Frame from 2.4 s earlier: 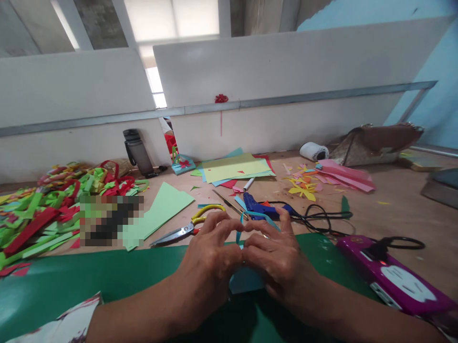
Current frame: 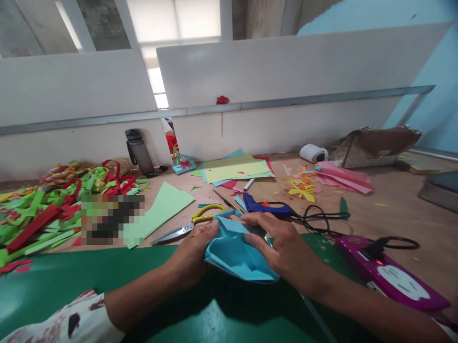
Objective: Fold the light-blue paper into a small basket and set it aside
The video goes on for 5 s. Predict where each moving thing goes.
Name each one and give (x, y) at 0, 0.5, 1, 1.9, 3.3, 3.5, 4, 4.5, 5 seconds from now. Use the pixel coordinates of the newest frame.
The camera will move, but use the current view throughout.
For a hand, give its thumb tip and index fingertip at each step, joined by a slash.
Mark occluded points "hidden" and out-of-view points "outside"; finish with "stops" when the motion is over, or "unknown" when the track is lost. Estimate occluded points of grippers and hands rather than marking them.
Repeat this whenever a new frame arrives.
light-blue paper basket: (240, 251) (241, 236) (241, 238) (244, 247) (240, 254) (240, 258) (241, 262) (241, 267) (243, 277)
left hand: (222, 221)/(238, 223) (226, 236)/(220, 214) (228, 232)/(215, 227) (228, 238)/(225, 222) (222, 241)/(229, 241) (223, 243)/(229, 243) (224, 244)/(231, 243) (225, 247)/(233, 246) (229, 258)/(238, 254)
right hand: (246, 233)/(238, 222) (251, 222)/(243, 219) (253, 221)/(243, 221) (254, 217)/(243, 217) (245, 245)/(232, 232) (245, 247)/(232, 233) (245, 249)/(231, 237) (244, 250)/(231, 239) (241, 255)/(229, 241)

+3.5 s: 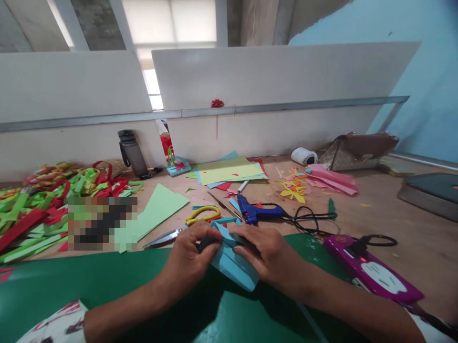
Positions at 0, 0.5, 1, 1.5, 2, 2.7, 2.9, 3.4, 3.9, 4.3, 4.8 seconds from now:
light-blue paper basket: (233, 258) (234, 263) (234, 268) (236, 278) (236, 271) (234, 257) (235, 255) (236, 259) (237, 264) (230, 281) (215, 282)
left hand: (217, 244)/(222, 244) (218, 245)/(225, 244) (219, 248)/(226, 247) (222, 260)/(231, 255) (221, 252)/(227, 248) (219, 250)/(218, 228) (221, 250)/(218, 221) (225, 253)/(218, 226) (233, 263)/(222, 227) (223, 246)/(229, 238) (205, 249)/(207, 245)
right hand: (238, 248)/(226, 234) (238, 250)/(224, 238) (237, 251)/(224, 240) (234, 255)/(222, 243) (235, 252)/(222, 237) (238, 238)/(228, 232) (237, 238)/(228, 233) (238, 241)/(227, 236) (233, 245)/(228, 246) (225, 259)/(222, 265) (222, 262)/(219, 265)

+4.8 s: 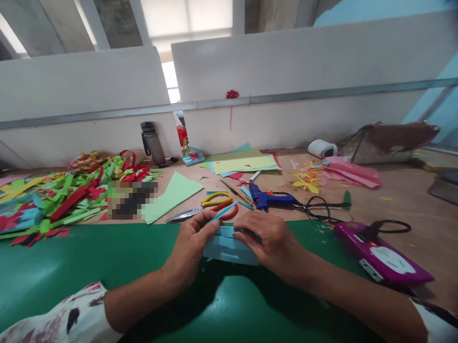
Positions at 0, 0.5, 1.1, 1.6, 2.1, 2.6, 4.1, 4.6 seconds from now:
light-blue paper basket: (230, 246) (225, 247) (225, 248) (226, 248) (227, 245) (231, 243) (242, 239) (242, 233)
left hand: (222, 220)/(223, 219) (217, 228)/(216, 227) (218, 241)/(224, 236) (218, 244)/(223, 241) (217, 240)/(222, 241) (215, 243)/(223, 241) (232, 240)/(236, 237) (234, 235)/(234, 238)
right hand: (236, 231)/(233, 234) (239, 243)/(238, 246) (237, 251)/(235, 250) (243, 249)/(240, 259) (245, 255)/(238, 259) (253, 245)/(248, 254) (253, 245)/(248, 255) (251, 243)/(238, 244)

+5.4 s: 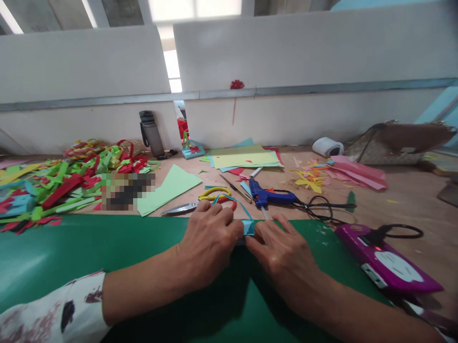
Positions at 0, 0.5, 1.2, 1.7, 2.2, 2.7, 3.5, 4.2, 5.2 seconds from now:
light-blue paper basket: (246, 230) (246, 229) (247, 226) (244, 225) (237, 228) (233, 229) (234, 228) stops
left hand: (239, 231)/(236, 234) (240, 231)/(237, 232) (242, 228)/(238, 231) (242, 230)/(239, 236) (228, 236)/(232, 238) (219, 242)/(219, 245) (219, 241)/(226, 237) (233, 234)/(237, 237) (234, 234)/(233, 237)
right hand: (255, 234)/(251, 250) (254, 233)/(249, 243) (252, 232)/(247, 243) (252, 231)/(246, 239) (251, 230)/(247, 242) (252, 231)/(247, 242) (253, 227)/(240, 222) (250, 222)/(240, 226) (252, 227)/(245, 230)

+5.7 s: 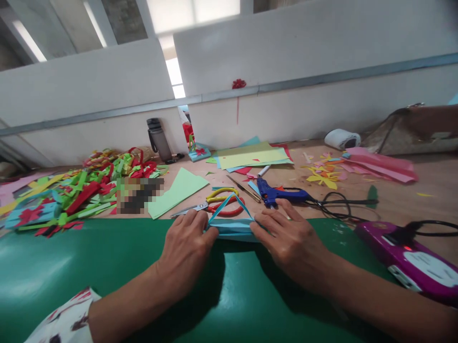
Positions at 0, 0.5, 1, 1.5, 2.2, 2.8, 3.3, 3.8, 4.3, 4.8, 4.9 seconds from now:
light-blue paper basket: (233, 229) (232, 229) (233, 229) (240, 229) (244, 230) (237, 223) (242, 234) (243, 235) (241, 234) (242, 240) (242, 240)
left hand: (207, 231)/(213, 237) (212, 229)/(218, 231) (220, 234)/(229, 225) (225, 235)/(234, 220) (235, 231)/(243, 213) (229, 232)/(235, 207) (241, 239)/(248, 215) (239, 238)/(246, 220) (240, 239)/(247, 221) (241, 240)/(249, 224) (241, 240)/(249, 225)
right hand: (264, 228)/(252, 229) (262, 231)/(246, 226) (262, 232)/(244, 229) (254, 229)/(240, 226) (249, 222)/(237, 221) (256, 222)/(247, 206) (249, 239)/(240, 224) (254, 237)/(240, 222) (255, 230)/(249, 220) (255, 238)/(256, 235) (254, 237)/(256, 235)

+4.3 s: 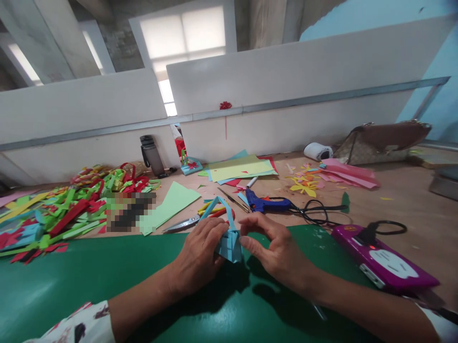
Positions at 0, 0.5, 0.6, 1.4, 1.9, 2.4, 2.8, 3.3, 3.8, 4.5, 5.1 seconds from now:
light-blue paper basket: (229, 243) (230, 248) (230, 248) (228, 244) (228, 245) (228, 247) (229, 249) (230, 251) (229, 251) (227, 239) (209, 235)
left hand: (228, 249)/(233, 230) (229, 250)/(235, 233) (230, 250)/(235, 234) (228, 248)/(234, 230) (228, 247)/(236, 234) (228, 248)/(236, 235) (227, 248)/(236, 237) (227, 249)/(238, 237) (227, 248)/(237, 238) (227, 242)/(231, 224) (232, 240)/(241, 216)
right hand: (241, 238)/(235, 229) (241, 246)/(240, 242) (240, 245)/(241, 243) (236, 242)/(227, 229) (237, 246)/(224, 228) (238, 250)/(223, 230) (235, 245)/(223, 229) (236, 243)/(224, 227) (238, 245)/(223, 230) (238, 228)/(234, 226) (233, 240)/(230, 219)

